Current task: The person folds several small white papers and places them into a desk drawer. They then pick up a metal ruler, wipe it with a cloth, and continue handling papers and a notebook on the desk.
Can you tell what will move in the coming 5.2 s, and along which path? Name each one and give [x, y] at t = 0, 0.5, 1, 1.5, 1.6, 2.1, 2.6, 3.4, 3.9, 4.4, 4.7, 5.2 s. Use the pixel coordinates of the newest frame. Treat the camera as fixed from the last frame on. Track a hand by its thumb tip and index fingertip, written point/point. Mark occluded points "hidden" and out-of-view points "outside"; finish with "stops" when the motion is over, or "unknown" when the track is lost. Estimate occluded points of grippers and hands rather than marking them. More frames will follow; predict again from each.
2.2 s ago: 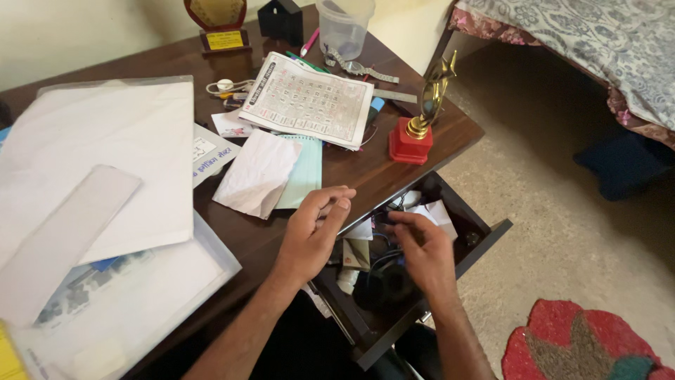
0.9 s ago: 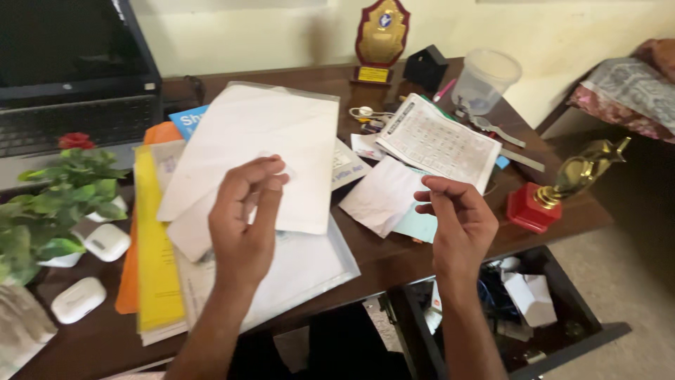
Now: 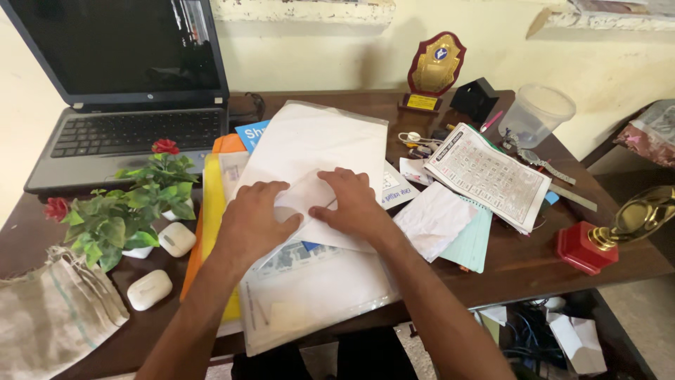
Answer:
long folded white paper: [298, 203] [295, 218] [296, 193] [293, 193] [295, 193] [298, 172] [307, 174] [286, 164] [317, 143] [300, 169] [335, 178] [425, 184]
left hand: [297, 221]/[284, 188] [302, 211]/[277, 172] [281, 175]/[294, 172] [272, 172]/[278, 161] [278, 182]/[280, 167] [259, 182]/[244, 155] [277, 178]/[260, 154] [280, 175]/[276, 162] [309, 162]/[297, 143] [288, 154]/[290, 135] [230, 140]/[284, 115] [350, 178]/[366, 165]
right hand: [312, 214]/[320, 174] [320, 198]/[322, 160] [323, 176]/[350, 146] [291, 188]/[295, 172] [292, 194]/[307, 166] [329, 190]/[328, 156] [326, 190]/[331, 158] [310, 204]/[333, 160] [362, 192]/[382, 145] [365, 205]/[372, 172] [407, 200]/[394, 173] [528, 203]/[504, 173]

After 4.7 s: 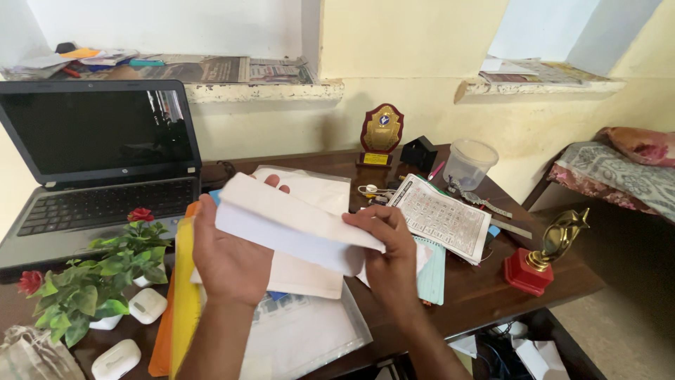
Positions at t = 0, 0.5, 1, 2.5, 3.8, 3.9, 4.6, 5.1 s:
long folded white paper: [295, 225] [366, 223] [492, 253] [530, 350] [513, 364] stops
crumpled white paper: [420, 256] [420, 256] [420, 256] [420, 256] [420, 256] [420, 256] [420, 256] [403, 251]
left hand: [204, 200]/[250, 177] [309, 224]/[322, 212] [424, 269]/[430, 249] [534, 312]/[540, 310] [430, 262]/[433, 247] [428, 254]/[426, 239] [401, 250]/[384, 225] [410, 261]/[394, 228]
right hand: [361, 240]/[346, 217] [457, 232]/[437, 210] [520, 270]/[524, 253] [579, 355]/[584, 337] [483, 283]/[490, 257] [465, 278]/[473, 253] [422, 268]/[435, 250] [414, 269]/[427, 247]

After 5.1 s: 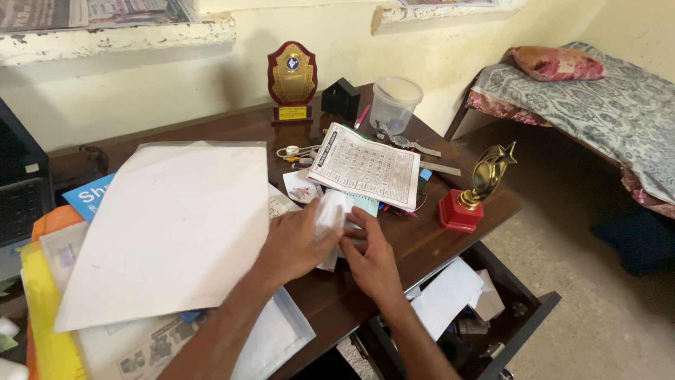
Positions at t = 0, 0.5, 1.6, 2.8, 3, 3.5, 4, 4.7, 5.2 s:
crumpled white paper: [330, 222] [314, 214] [358, 202] [501, 284] [504, 273] [512, 274] [494, 270] [470, 284] [470, 284]
left hand: [338, 234]/[316, 199] [313, 225]/[305, 186] [340, 207]/[347, 190] [484, 272]/[481, 254] [491, 270]/[489, 249] [509, 277]/[523, 264] [487, 283]/[480, 257] [505, 257]/[513, 239] [436, 225]/[432, 209]
right hand: [343, 240]/[354, 212] [340, 239]/[345, 208] [371, 226]/[382, 199] [522, 300]/[516, 281] [518, 290]/[513, 275] [511, 292]/[510, 276] [498, 289]/[503, 272] [520, 268]/[528, 255] [509, 273]/[516, 254]

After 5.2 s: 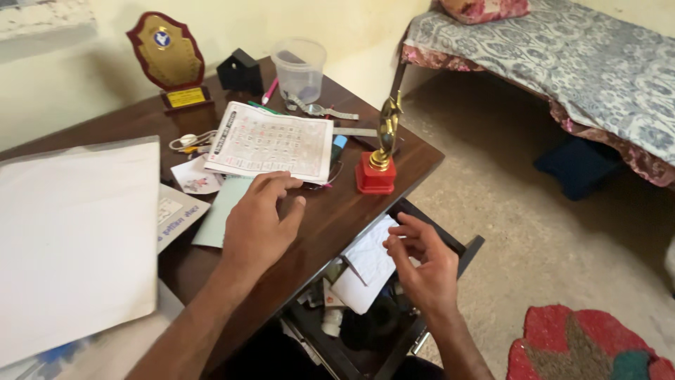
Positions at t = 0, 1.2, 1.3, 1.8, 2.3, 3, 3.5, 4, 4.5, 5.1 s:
light blue folded notepaper: [221, 211] [261, 221] [263, 219] [262, 205] [297, 210] [328, 228] [327, 233] [337, 226] [397, 255] [415, 240]
left hand: [300, 202]/[297, 186] [234, 196]/[233, 189] [232, 197]/[232, 188] [219, 199]/[231, 188] [252, 221]/[262, 188] [328, 279]/[316, 205] [297, 258]/[306, 228] [266, 233]/[297, 203] [346, 217]/[377, 220] [408, 232]/[408, 214]
right hand: [392, 238]/[400, 216] [255, 212]/[276, 180] [259, 209]/[278, 177] [271, 207]/[270, 199] [314, 240]/[313, 204] [316, 242]/[343, 194] [339, 241]/[346, 220] [391, 224]/[385, 215] [446, 235]/[429, 223] [441, 228]/[456, 215]

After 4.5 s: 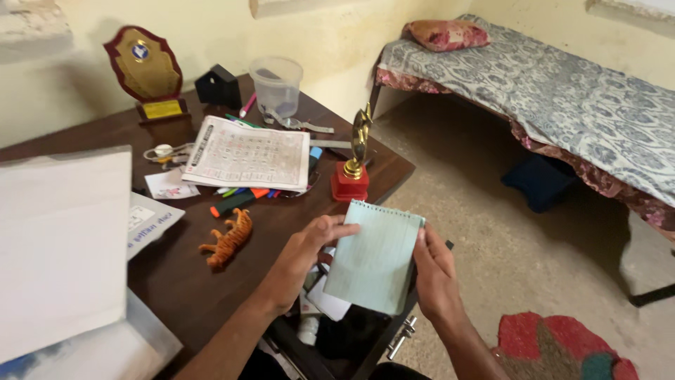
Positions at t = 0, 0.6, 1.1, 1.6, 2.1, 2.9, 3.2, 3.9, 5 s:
light blue folded notepaper: [374, 256] [394, 242] [388, 246] [390, 255] [387, 264] [381, 277] stops
small white paper with a drawing: [171, 185] [171, 185] [171, 185] [171, 185] [171, 185] [171, 185] [171, 185] [167, 185] [181, 168]
left hand: [322, 217]/[353, 221] [383, 232]/[384, 216] [386, 249]/[381, 246] [393, 257]/[383, 269] [384, 241]/[381, 233] [301, 221]/[306, 205] [241, 203]/[245, 193] [177, 211]/[170, 207] [162, 207]/[160, 184]
right hand: [418, 234]/[403, 224] [415, 229]/[429, 217] [392, 254]/[398, 239] [389, 266]/[389, 265] [395, 240]/[397, 221] [393, 235]/[377, 214] [312, 221]/[297, 207] [169, 164]/[169, 164] [176, 175]/[178, 139]

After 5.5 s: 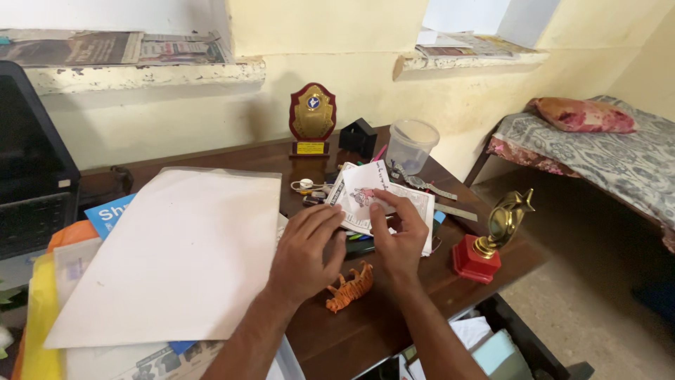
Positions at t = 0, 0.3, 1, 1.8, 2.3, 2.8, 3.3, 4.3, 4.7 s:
small white paper with a drawing: [367, 188] [395, 201] [518, 288] [486, 340] [468, 342] [468, 342] [468, 342] [468, 342] hidden
large white sheet in plastic sleeve: [177, 256] [177, 256] [177, 256] [177, 256] [177, 256] [177, 256] [157, 230] [169, 235] [168, 234]
white envelope with blue lettering: [282, 226] [282, 226] [282, 226] [282, 226] [282, 226] [282, 226] [261, 238] [268, 235] [272, 240]
left hand: [341, 235]/[342, 214] [343, 233]/[345, 217] [421, 264]/[415, 244] [501, 355]/[493, 334] [464, 345]/[458, 315] [305, 292]/[293, 258] [217, 288]/[210, 285] [202, 306]/[209, 289] [212, 311]/[220, 296]
right hand: [374, 205]/[377, 192] [406, 223]/[408, 208] [561, 315]/[537, 302] outside/[500, 346] [485, 373]/[493, 348] [416, 317]/[419, 285] [285, 281]/[276, 249] [291, 242]/[292, 212] [351, 208]/[355, 204]

